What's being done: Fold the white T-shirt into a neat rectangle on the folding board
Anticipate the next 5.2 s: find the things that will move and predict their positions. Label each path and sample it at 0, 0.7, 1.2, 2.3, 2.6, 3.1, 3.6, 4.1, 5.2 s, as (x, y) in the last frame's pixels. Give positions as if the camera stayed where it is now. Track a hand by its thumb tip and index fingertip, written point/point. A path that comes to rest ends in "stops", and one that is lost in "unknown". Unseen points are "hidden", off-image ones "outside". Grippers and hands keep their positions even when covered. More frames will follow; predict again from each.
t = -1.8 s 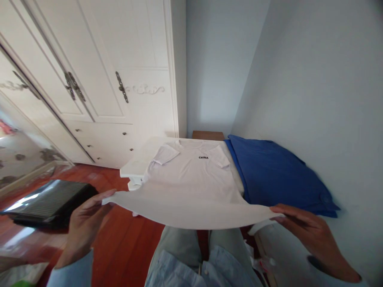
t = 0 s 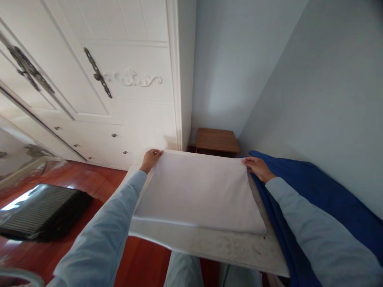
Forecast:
left hand: (163, 151)/(160, 154) (172, 185)/(169, 172) (186, 185)/(184, 170) (185, 182)/(184, 173) (176, 186)/(175, 176) (168, 198)/(169, 184) stops
right hand: (241, 162)/(242, 160) (236, 197)/(231, 184) (212, 190)/(210, 176) (224, 193)/(224, 179) (224, 192)/(223, 178) (225, 193)/(225, 179) (237, 209)/(235, 192) (235, 234)/(228, 209) (232, 242)/(223, 221)

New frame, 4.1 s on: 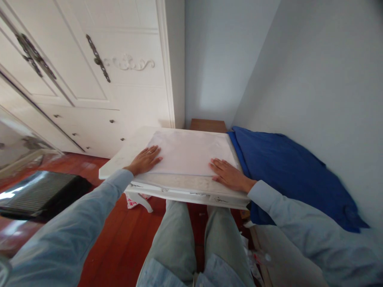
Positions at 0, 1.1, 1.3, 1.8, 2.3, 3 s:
left hand: (160, 158)/(160, 149) (160, 158)/(160, 149) (160, 158)/(160, 149) (160, 157)/(160, 149) (206, 173)/(208, 172) (204, 183)/(208, 176)
right hand: (212, 177)/(209, 165) (209, 180)/(203, 170) (210, 180)/(204, 172) (212, 177)/(207, 175) (214, 175)/(210, 176) (219, 171)/(215, 173)

